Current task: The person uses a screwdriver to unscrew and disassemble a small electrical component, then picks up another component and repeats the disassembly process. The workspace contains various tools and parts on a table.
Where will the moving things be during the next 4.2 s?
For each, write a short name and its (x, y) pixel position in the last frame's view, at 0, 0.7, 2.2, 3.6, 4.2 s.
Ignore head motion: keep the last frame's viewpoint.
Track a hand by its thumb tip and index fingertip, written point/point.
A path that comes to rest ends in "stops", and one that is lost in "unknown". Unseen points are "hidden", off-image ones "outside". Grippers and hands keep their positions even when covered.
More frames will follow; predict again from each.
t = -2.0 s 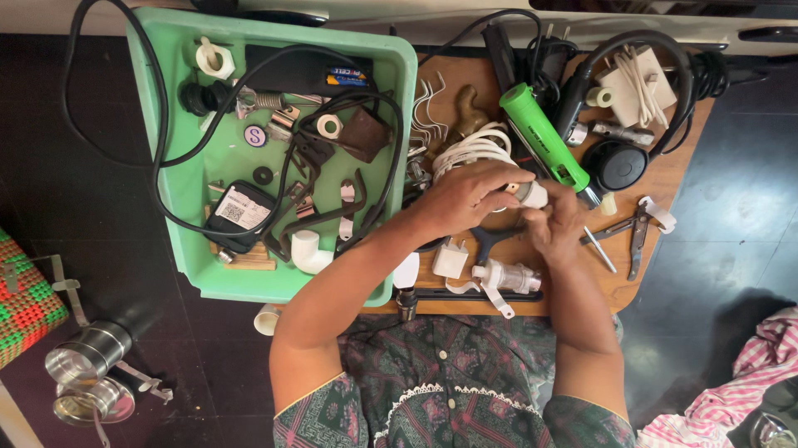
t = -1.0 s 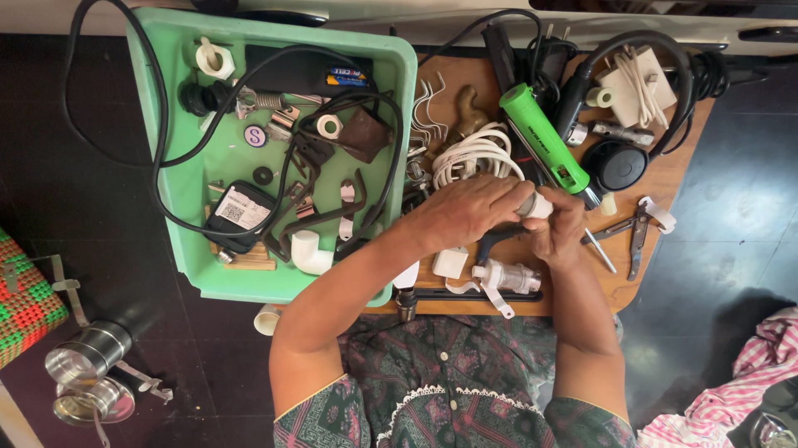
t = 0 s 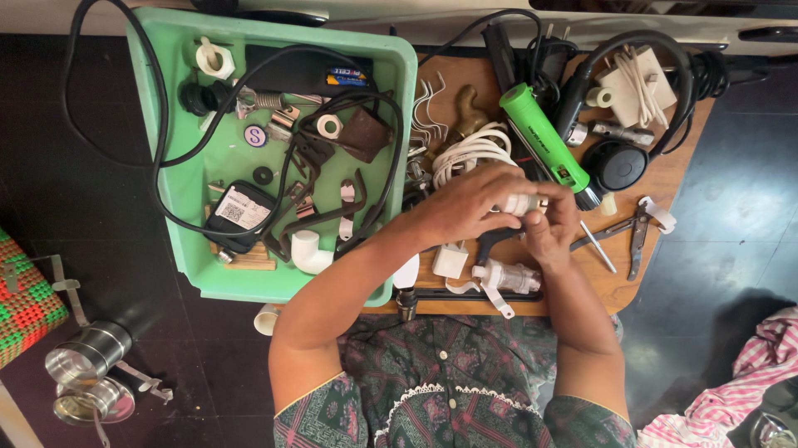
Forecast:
small grey round electrical plug body: (530, 204) (512, 199) (512, 194) (490, 182) (491, 199)
small white plastic plug cap: (514, 204) (526, 198) (527, 199) (500, 228) hidden
left hand: (519, 226)/(531, 188) (516, 216)/(523, 179) (513, 182)/(508, 174) (478, 144)/(496, 167) (489, 161)/(502, 187)
right hand: (533, 214)/(535, 188) (540, 231)/(544, 189) (519, 216)/(522, 214) (498, 238)/(502, 219) (485, 231)/(488, 203)

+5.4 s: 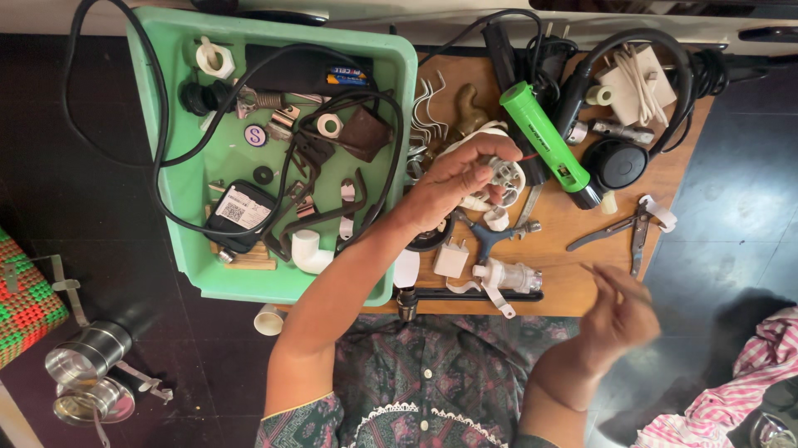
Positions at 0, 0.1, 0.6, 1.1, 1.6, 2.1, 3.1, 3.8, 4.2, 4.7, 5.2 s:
small grey round electrical plug body: (503, 172) (502, 173) (493, 163) (489, 160) (484, 146) (475, 169) (490, 173) (491, 170) (491, 169) (494, 178) (493, 177)
long thin metal screwdriver rod: (636, 302) (673, 346) (621, 221) (578, 214) (571, 211) (588, 224) (578, 227) (572, 236) (579, 227) (577, 234) (582, 226)
left hand: (484, 169)/(512, 157) (491, 183)/(515, 158) (510, 178)/(518, 154) (498, 166)/(499, 161) (481, 145)/(502, 129) (472, 140)/(480, 155) (495, 161)/(491, 159) (515, 190)/(509, 178) (499, 155)/(493, 149) (508, 165)/(500, 158) (509, 165)/(499, 157)
right hand: (604, 271)/(608, 273) (618, 292)/(641, 299) (612, 207)/(608, 203) (517, 248)/(517, 241) (554, 194)/(553, 176) (554, 202)/(556, 194) (548, 196)/(548, 192) (544, 217)/(539, 209) (537, 198)/(542, 186) (541, 206)/(545, 202) (536, 197)/(540, 190)

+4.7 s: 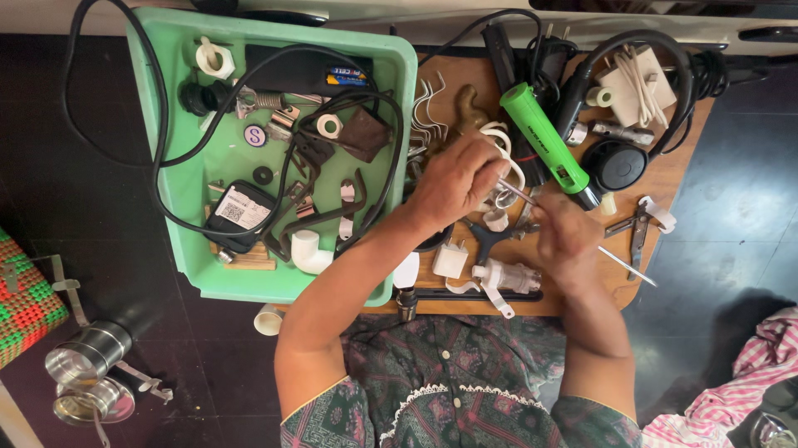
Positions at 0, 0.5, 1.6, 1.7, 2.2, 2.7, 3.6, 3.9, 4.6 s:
small grey round electrical plug body: (491, 177) (491, 176) (482, 164) (481, 164) (482, 164) (479, 165) (486, 168) stops
long thin metal screwdriver rod: (576, 231) (581, 223) (577, 225) (577, 227) (578, 227) (581, 226) (556, 231) (592, 229) (556, 232)
left hand: (506, 164)/(497, 157) (507, 164)/(497, 157) (481, 141)/(489, 152) (478, 140)/(487, 150) (481, 144)/(487, 153) (503, 157)/(494, 150) (509, 175)/(496, 155) (503, 160)/(489, 149) (508, 168)/(494, 148)
right hand: (539, 205)/(543, 201) (533, 196)/(537, 189) (539, 197)/(543, 188) (540, 197)/(543, 190) (536, 195)/(539, 189) (534, 198)/(531, 188) (523, 212)/(523, 200) (541, 199)/(542, 195) (515, 212)/(526, 205)

